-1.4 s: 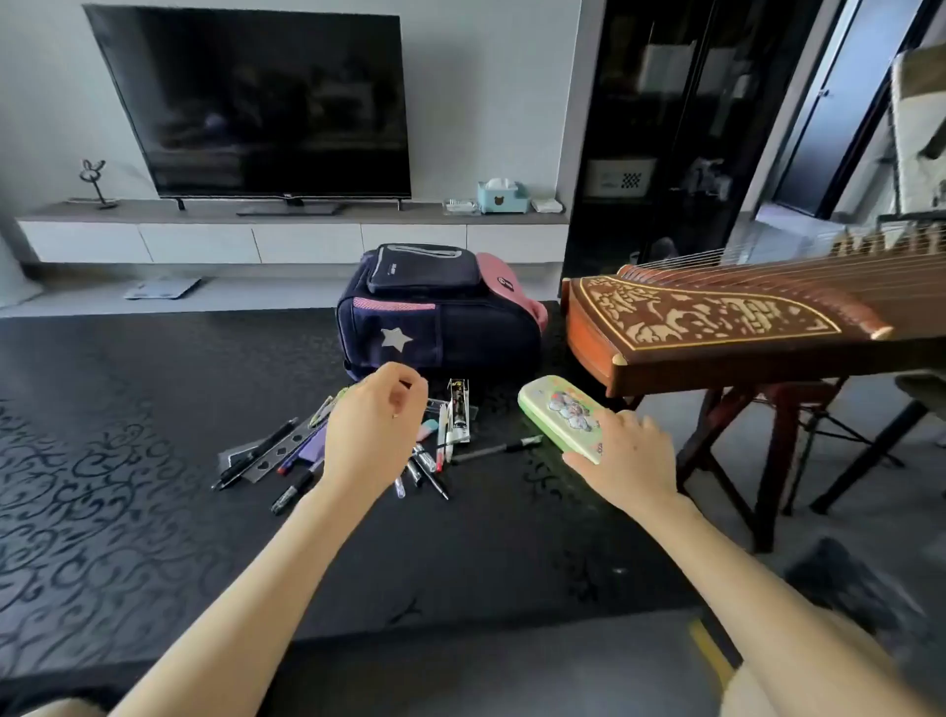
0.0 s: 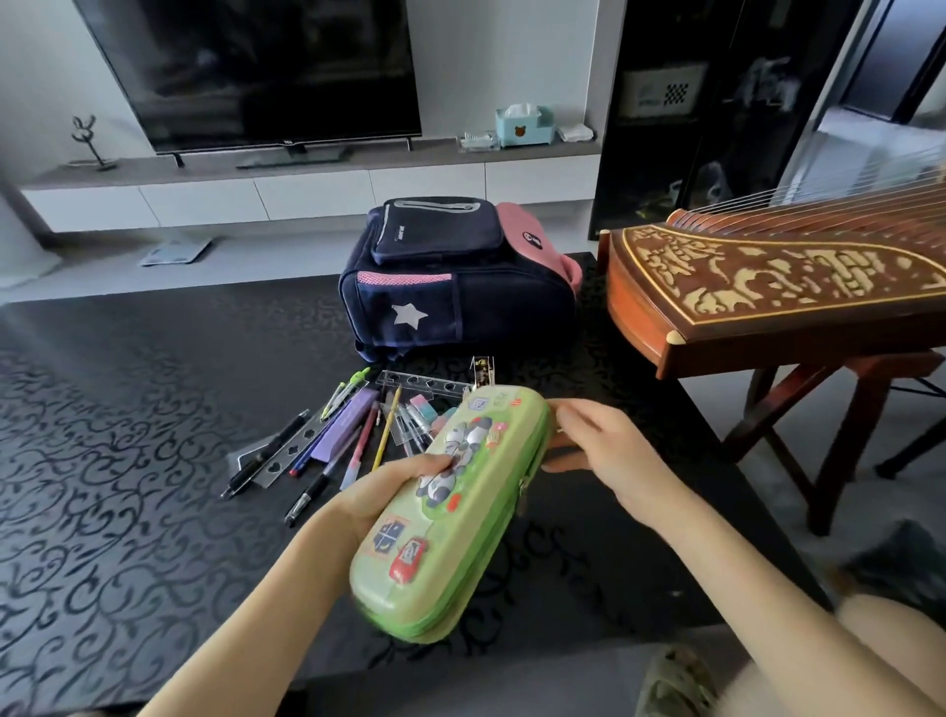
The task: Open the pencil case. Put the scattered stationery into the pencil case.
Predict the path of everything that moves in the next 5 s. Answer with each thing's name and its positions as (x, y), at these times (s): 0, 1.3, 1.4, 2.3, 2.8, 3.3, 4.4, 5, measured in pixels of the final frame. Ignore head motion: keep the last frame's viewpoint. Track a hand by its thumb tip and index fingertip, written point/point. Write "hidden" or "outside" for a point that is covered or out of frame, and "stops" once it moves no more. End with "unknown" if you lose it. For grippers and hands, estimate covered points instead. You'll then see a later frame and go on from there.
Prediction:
green pencil case: (451, 510) (456, 463) (456, 484) (555, 545) (554, 539) (543, 524) (560, 539) (552, 530)
left hand: (469, 472)/(473, 497) (459, 430)/(457, 437) (472, 452)/(469, 458) (423, 463)/(427, 478) (422, 461)/(426, 469) (462, 443)/(452, 442) (456, 484)/(451, 493) (415, 420)/(415, 432)
right hand: (560, 411)/(531, 405) (469, 566)/(503, 602) (496, 564)/(540, 570) (581, 468)/(565, 469) (515, 415)/(524, 429) (474, 465)/(492, 473) (462, 421)/(469, 423) (476, 395)/(494, 397)

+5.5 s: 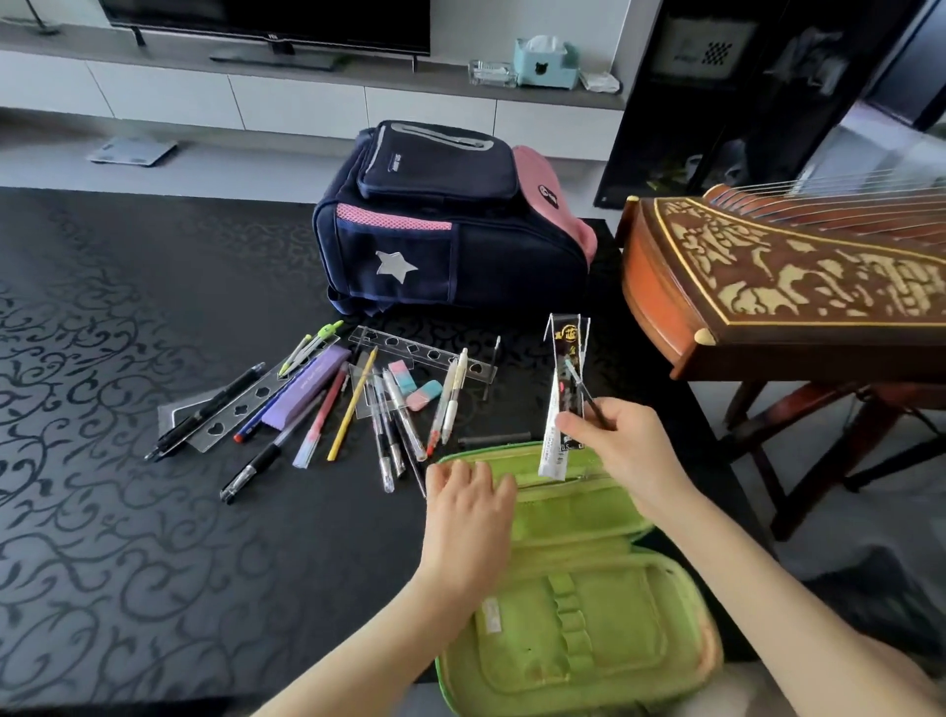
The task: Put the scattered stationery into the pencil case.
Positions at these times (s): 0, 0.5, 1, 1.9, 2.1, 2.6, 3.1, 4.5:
pack of pen refills: (563, 396) (529, 430) (546, 487) (593, 542) stops
thin pen refill: (494, 362) (494, 362) (494, 362) (494, 362) (494, 362) (570, 385) (575, 390) hidden
left hand: (479, 531)/(495, 524) (490, 515)/(504, 515) (485, 502)/(506, 503) (523, 486)/(513, 505) (513, 498)/(507, 506) (536, 483)/(539, 475) (584, 495)/(552, 517) (511, 497)/(517, 507)
right hand: (554, 416)/(566, 437) (526, 458)/(556, 475) (566, 495)/(584, 477) (529, 493)/(529, 507) (537, 472)/(518, 480) (569, 389)/(598, 411) (584, 405)/(582, 423) (616, 466)/(632, 468)

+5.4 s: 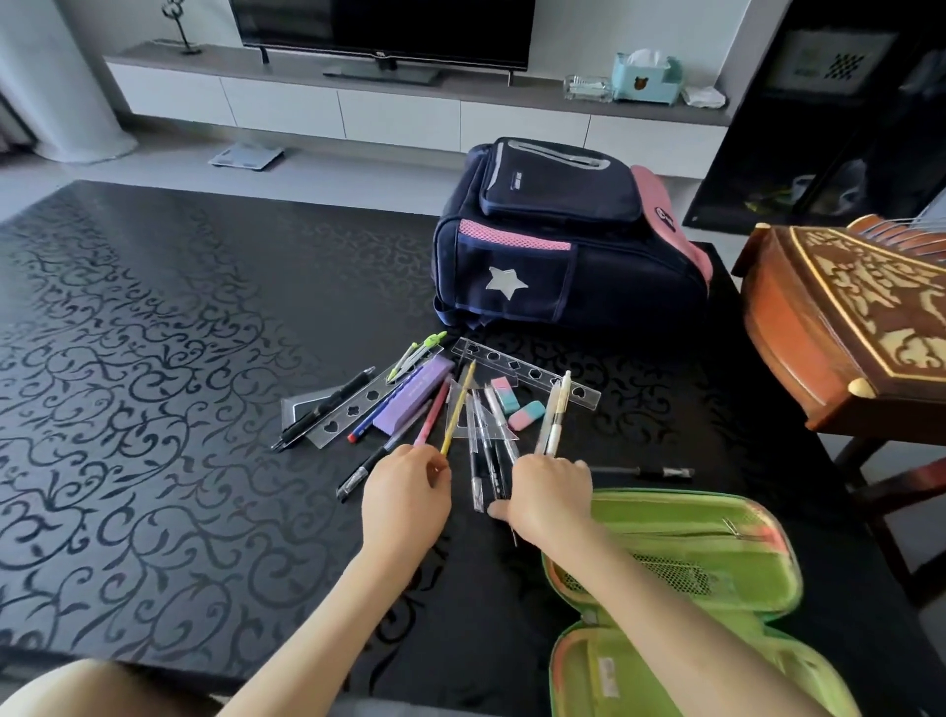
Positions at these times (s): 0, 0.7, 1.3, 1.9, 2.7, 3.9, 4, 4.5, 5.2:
green pencil case: (695, 614) (695, 614) (695, 614) (695, 614) (693, 647) (657, 603) (657, 603) (657, 603) (682, 645)
purple rectangular box: (412, 395) (412, 395) (394, 413) (497, 357) (647, 487) (631, 533) stops
green and silver drawing compass: (417, 355) (417, 355) (417, 355) (417, 355) (417, 355) (427, 343) (427, 342) (546, 431) (648, 502)
black retractable pen: (325, 408) (339, 394) (338, 391) (334, 407) stops
blue patterned pencil: (384, 402) (384, 402) (384, 402) (403, 397) stops
left hand: (436, 461)/(444, 459) (323, 415)/(305, 405) (321, 407)/(319, 411) (371, 415)/(370, 410) (642, 553)/(607, 548) (412, 358)/(398, 360) (406, 357)/(396, 359) (522, 431)/(514, 427) (628, 538)/(602, 535)
right hand: (486, 492)/(521, 475) (462, 457)/(500, 451) (402, 382)/(392, 387) (498, 351)/(497, 344) (629, 492)/(630, 454) (547, 425)/(581, 461) (550, 426)/(580, 463) (586, 441)/(569, 411) (682, 496)/(684, 508)

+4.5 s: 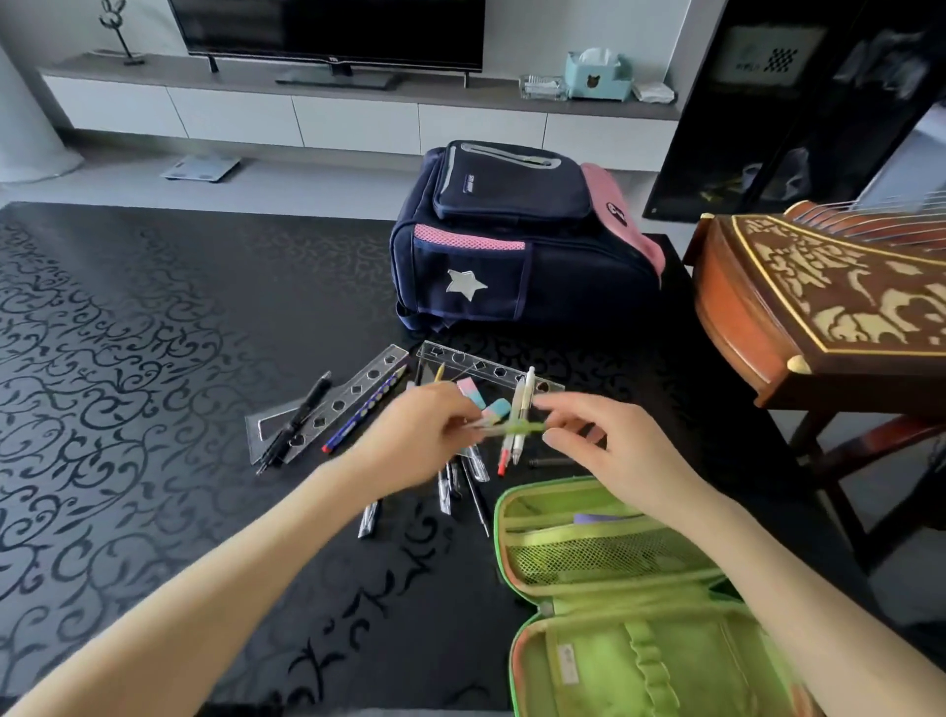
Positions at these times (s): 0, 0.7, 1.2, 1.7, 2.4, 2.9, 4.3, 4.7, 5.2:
green pencil case: (636, 603) (650, 622) (633, 624) (615, 600) (614, 594) (610, 621) (648, 609) (642, 594) (646, 581)
green and silver drawing compass: (506, 427) (610, 488) hidden hidden hidden hidden hidden hidden hidden
left hand: (483, 429)/(476, 426) (592, 524)/(569, 523) (590, 537)/(572, 532) (436, 408)/(438, 417) (422, 366)/(401, 379) (575, 474)/(570, 471) (597, 502)/(599, 509) (626, 490)/(621, 500) (667, 484)/(659, 490)
right hand: (543, 434)/(527, 406) (641, 479)/(645, 490) (634, 508)/(615, 509) (600, 482)/(569, 497) (604, 480)/(599, 487) (614, 524)/(616, 489) (660, 478)/(660, 491) (668, 453)/(660, 462) (703, 483)/(698, 502)

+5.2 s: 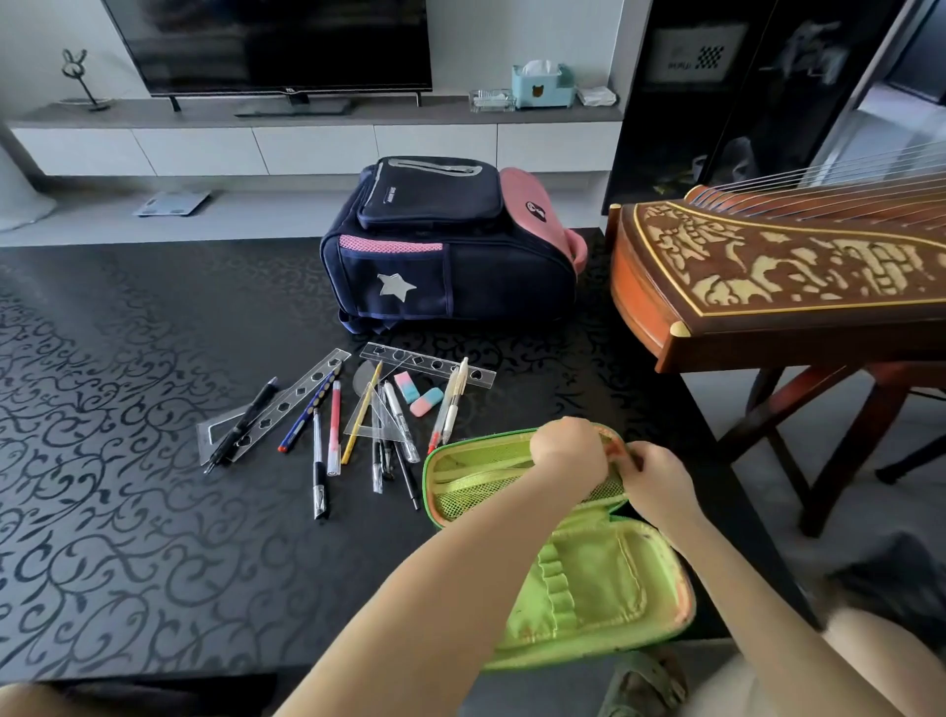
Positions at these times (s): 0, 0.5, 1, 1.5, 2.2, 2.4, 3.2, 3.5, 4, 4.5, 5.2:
green pencil case: (569, 540) (563, 540) (557, 539) (571, 555) (541, 487) (544, 490) (539, 488) (537, 485) (540, 484) (548, 488) (548, 488)
black gel pen with clear cap: hidden hidden hidden (482, 440) (563, 434) (535, 483) (538, 490) (536, 494) (540, 498) (518, 500) (518, 500)
clear stencil ruler: (427, 365) (427, 365) (427, 365) (427, 365) (427, 365) (427, 365) (427, 365) (427, 365) (427, 365) (428, 364) (454, 347)
clear stencil ruler: (288, 404) (288, 404) (288, 404) (288, 404) (288, 404) (288, 404) (288, 404) (288, 404) (288, 404) (288, 404) (308, 378)
left hand: (580, 449)/(576, 456) (564, 451)/(571, 422) (459, 448)/(442, 435) (460, 498)/(457, 484) (453, 395)/(444, 393) (534, 436)/(536, 464) (458, 488)/(466, 490) (459, 491)/(467, 501) (516, 508)/(520, 508) (322, 426)/(326, 417) (295, 393)/(285, 389)
right hand: (614, 445)/(613, 464) (629, 456)/(621, 465) (635, 471)/(641, 451) (491, 450)/(493, 430) (566, 403)/(564, 404) (568, 441)/(556, 437) (601, 485)/(606, 480) (597, 497)/(602, 486) (599, 485)/(596, 488) (481, 378)/(490, 361) (526, 359)/(516, 358)

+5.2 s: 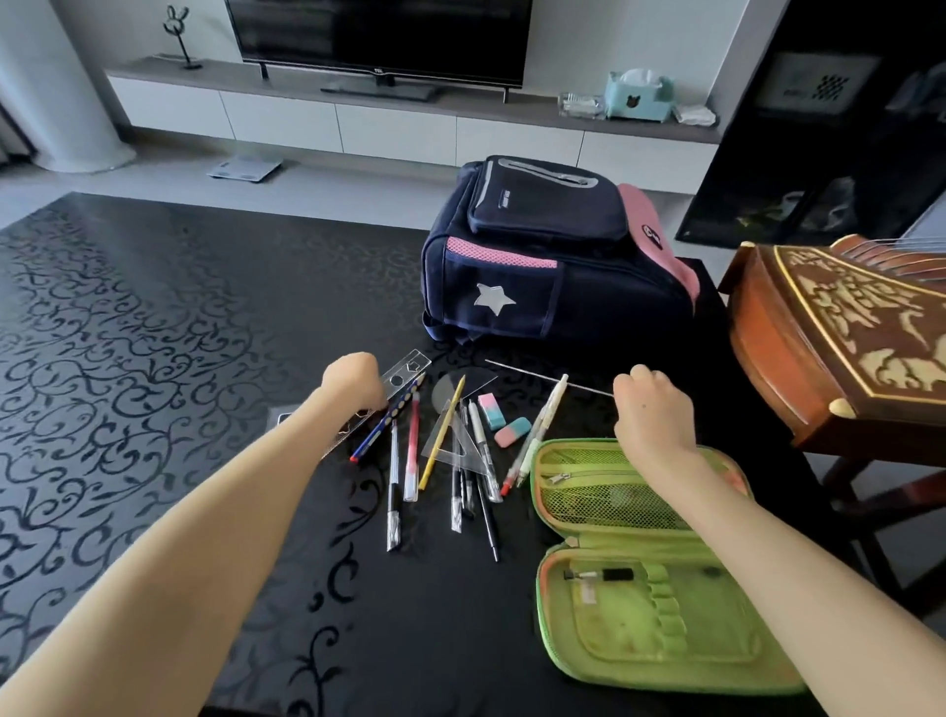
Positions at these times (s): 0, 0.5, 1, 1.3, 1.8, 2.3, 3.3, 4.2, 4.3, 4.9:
green pencil case: (653, 562) (653, 562) (653, 562) (653, 562) (642, 552) (650, 558) (637, 549) (663, 545) stops
clear stencil ruler: (554, 378) (646, 381) (605, 430) (675, 499) (826, 660) (785, 666) hidden hidden hidden hidden
clear stencil ruler: (387, 384) (392, 364) (560, 430) (663, 496) (804, 644) (767, 651) hidden hidden hidden hidden
long clear set square: (284, 418) (284, 418) (284, 418) (284, 418) (284, 418) (284, 418) (284, 418) (335, 492) (332, 506) (314, 622)
small clear set square: (457, 449) (457, 449) (457, 449) (457, 449) (457, 449) (457, 449) (457, 449) (452, 437) (447, 440) (469, 504)
left hand: (371, 397)/(364, 394) (396, 354)/(396, 361) (606, 468)/(608, 473) (647, 512)/(641, 505) (604, 605)/(605, 561) (589, 585)/(571, 608) (574, 526)/(564, 535) (332, 517)/(320, 501) (331, 541)/(326, 512) (339, 678)/(340, 578)
right hand: (637, 406)/(625, 403) (723, 439)/(716, 441) (669, 532)/(661, 522) (757, 578)/(761, 542) outside/(915, 662) (916, 688)/(892, 655) (683, 570)/(672, 580) (515, 521)/(495, 491) (508, 517)/(487, 493) (510, 520)/(515, 539)

